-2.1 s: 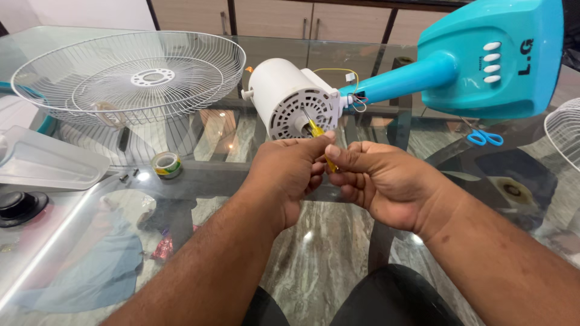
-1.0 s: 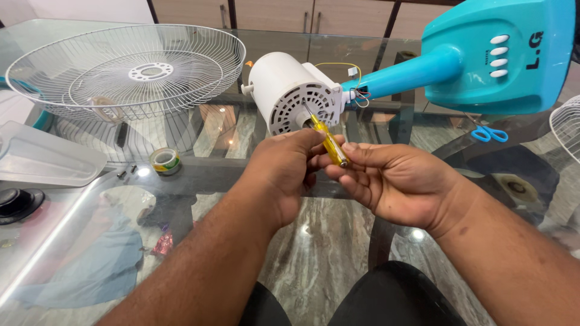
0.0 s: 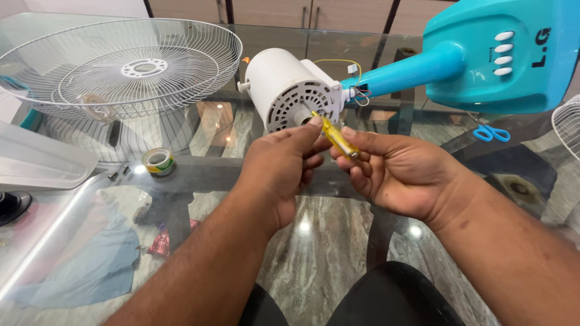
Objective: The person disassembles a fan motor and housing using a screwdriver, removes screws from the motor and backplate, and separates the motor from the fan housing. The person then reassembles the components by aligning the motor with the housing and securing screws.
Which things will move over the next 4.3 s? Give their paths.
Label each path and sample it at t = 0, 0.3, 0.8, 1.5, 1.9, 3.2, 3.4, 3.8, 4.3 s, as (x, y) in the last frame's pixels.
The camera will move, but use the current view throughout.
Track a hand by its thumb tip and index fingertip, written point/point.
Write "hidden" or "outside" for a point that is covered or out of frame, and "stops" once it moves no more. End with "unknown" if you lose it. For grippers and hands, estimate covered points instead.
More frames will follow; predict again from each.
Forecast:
yellow-handled screwdriver: (332, 134) (320, 143) (316, 144) (325, 137) (323, 136) (317, 135) (311, 138) (312, 138) (315, 133)
left hand: (316, 121)/(325, 134) (324, 131)/(328, 148) (309, 138)/(328, 140) (325, 142)/(336, 148) (330, 140)/(331, 155) (323, 131)/(321, 150) (305, 137)/(323, 145) (305, 133)/(328, 144) (315, 134)/(325, 147)
right hand: (353, 129)/(335, 140) (338, 144)/(323, 163) (340, 162)/(318, 184) (354, 149)/(332, 176) (345, 145)/(326, 174) (338, 144)/(319, 168) (340, 152)/(317, 165) (334, 152)/(316, 178) (334, 158)/(323, 166)

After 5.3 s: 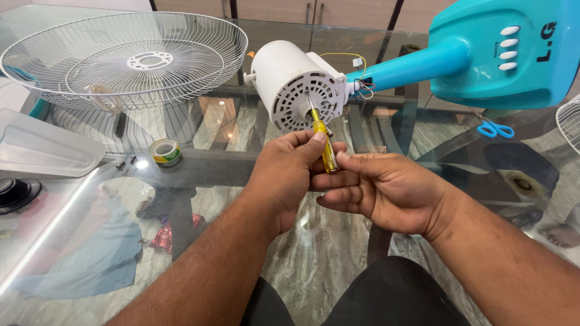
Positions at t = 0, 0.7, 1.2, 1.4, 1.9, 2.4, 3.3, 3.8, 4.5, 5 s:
yellow-handled screwdriver: (321, 132) (323, 134) (319, 134) (321, 133) (322, 134) (321, 134) (320, 134) (327, 127) (362, 109) (354, 104)
left hand: (319, 135)/(332, 144) (319, 140)/(330, 143) (315, 137)/(323, 138) (320, 134)/(326, 130) (319, 138)/(329, 143) (322, 133)/(326, 147) (320, 134)/(331, 149) (328, 138)/(326, 146) (294, 125)/(255, 69) (291, 122)/(272, 111)
right hand: (347, 155)/(323, 160) (344, 155)/(325, 165) (345, 154)/(321, 166) (340, 155)/(325, 166) (345, 154)/(323, 165) (340, 149)/(324, 166) (344, 155)/(322, 167) (344, 138)/(333, 155) (359, 110)/(364, 108) (352, 109)/(353, 101)

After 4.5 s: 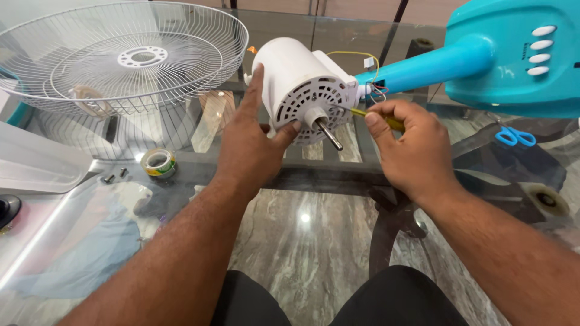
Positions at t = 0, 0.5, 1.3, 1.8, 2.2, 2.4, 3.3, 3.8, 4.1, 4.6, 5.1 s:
yellow-handled screwdriver: (370, 116) (362, 110) (360, 110) (356, 112) (340, 120) (341, 121) (352, 121) (382, 124) (396, 127) (368, 113) (360, 112)
left hand: (298, 132)/(257, 72) (294, 129)/(275, 118) (290, 130)/(276, 120) (289, 130)/(275, 123) (288, 131)/(275, 123) (290, 131)/(275, 123) (287, 130)/(267, 115) (318, 124)/(306, 100) (328, 147)/(309, 108) (333, 148)/(315, 111) (331, 146)/(313, 106)
right hand: (368, 117)/(373, 114) (360, 116)/(361, 107) (354, 111)/(360, 106) (352, 113)/(360, 108) (343, 120)/(340, 129) (345, 122)/(342, 132) (359, 117)/(356, 143) (384, 122)/(389, 156) (374, 108)/(352, 129) (341, 112)/(325, 107) (333, 110)/(318, 108)

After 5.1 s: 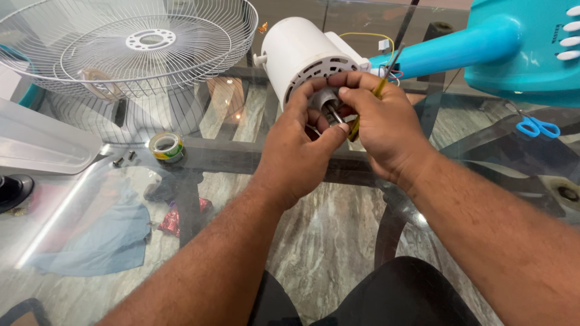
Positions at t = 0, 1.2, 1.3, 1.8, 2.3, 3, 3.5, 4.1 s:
yellow-handled screwdriver: (376, 93) (312, 152) (281, 160) (162, 177) (166, 188) (185, 181) stops
teal fan base with neck: (527, 41) (527, 41) (527, 41) (527, 41) (527, 41) (527, 41) (527, 41) (572, 49)
left hand: (343, 129)/(325, 86) (259, 97)/(266, 110) (228, 105)/(233, 116) (81, 187)/(67, 176) (77, 190)/(58, 179) (134, 173)/(114, 164) (339, 137)/(336, 151) (329, 122)/(338, 137)
right hand: (346, 90)/(330, 87) (280, 133)/(272, 113) (247, 145)/(238, 120) (144, 217)/(157, 147) (169, 201)/(156, 171) (253, 184)/(256, 160) (386, 125)/(398, 128) (404, 130)/(420, 120)

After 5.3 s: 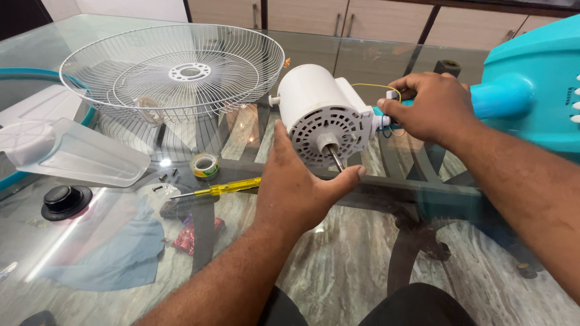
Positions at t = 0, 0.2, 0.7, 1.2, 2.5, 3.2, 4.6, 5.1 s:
teal fan base with neck: (536, 95) (533, 98) (534, 102) (534, 102) (546, 110) stops
right hand: (381, 108)/(395, 92) (373, 97)/(409, 92) (392, 97)/(388, 95) (415, 95)/(400, 81) (405, 97)/(408, 79) (413, 99)/(398, 93) (410, 107)/(386, 90) (397, 97)/(406, 84)

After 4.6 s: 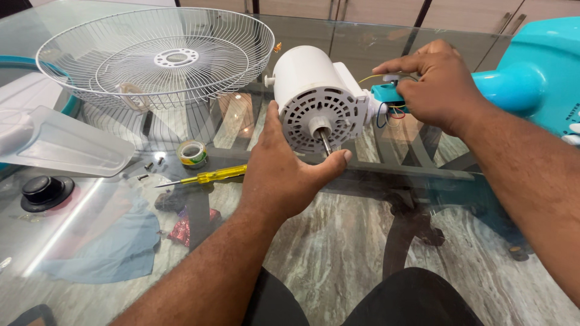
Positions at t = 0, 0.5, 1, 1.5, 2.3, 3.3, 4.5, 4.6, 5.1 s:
yellow wire with white connector: (392, 78) (395, 74) (393, 72) (398, 74) (400, 70) (402, 72) (393, 72) stops
right hand: (404, 86)/(380, 68) (391, 75)/(401, 61) (422, 75)/(405, 75) (381, 83)/(391, 72) (385, 77)/(408, 66) (387, 72)/(393, 64) (386, 77)/(385, 67) (395, 81)/(389, 75) (389, 80)/(410, 75)

